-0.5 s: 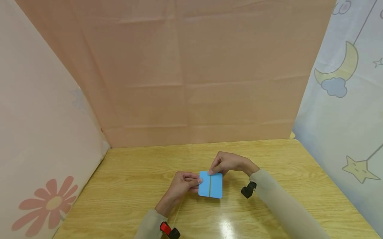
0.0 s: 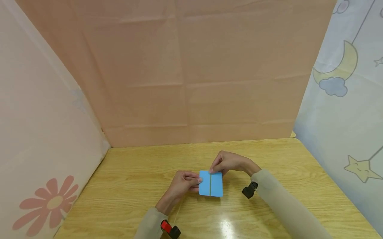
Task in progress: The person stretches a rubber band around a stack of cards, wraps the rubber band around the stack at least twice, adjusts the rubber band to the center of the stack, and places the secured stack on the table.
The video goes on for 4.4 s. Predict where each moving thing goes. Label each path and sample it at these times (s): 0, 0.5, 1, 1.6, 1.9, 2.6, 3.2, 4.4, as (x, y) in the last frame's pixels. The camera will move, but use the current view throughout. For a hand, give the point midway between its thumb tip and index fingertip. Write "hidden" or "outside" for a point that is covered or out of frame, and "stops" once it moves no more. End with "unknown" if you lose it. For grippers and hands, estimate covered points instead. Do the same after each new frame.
blue card stack with rubber band: (211, 183) (209, 181) (207, 179) (207, 179) (207, 176) (208, 173) stops
left hand: (205, 181) (203, 179) (200, 178) (201, 179) (201, 175) stops
right hand: (213, 176) (213, 175) (219, 177) (220, 181) (220, 178) (219, 175) (220, 174) (223, 174)

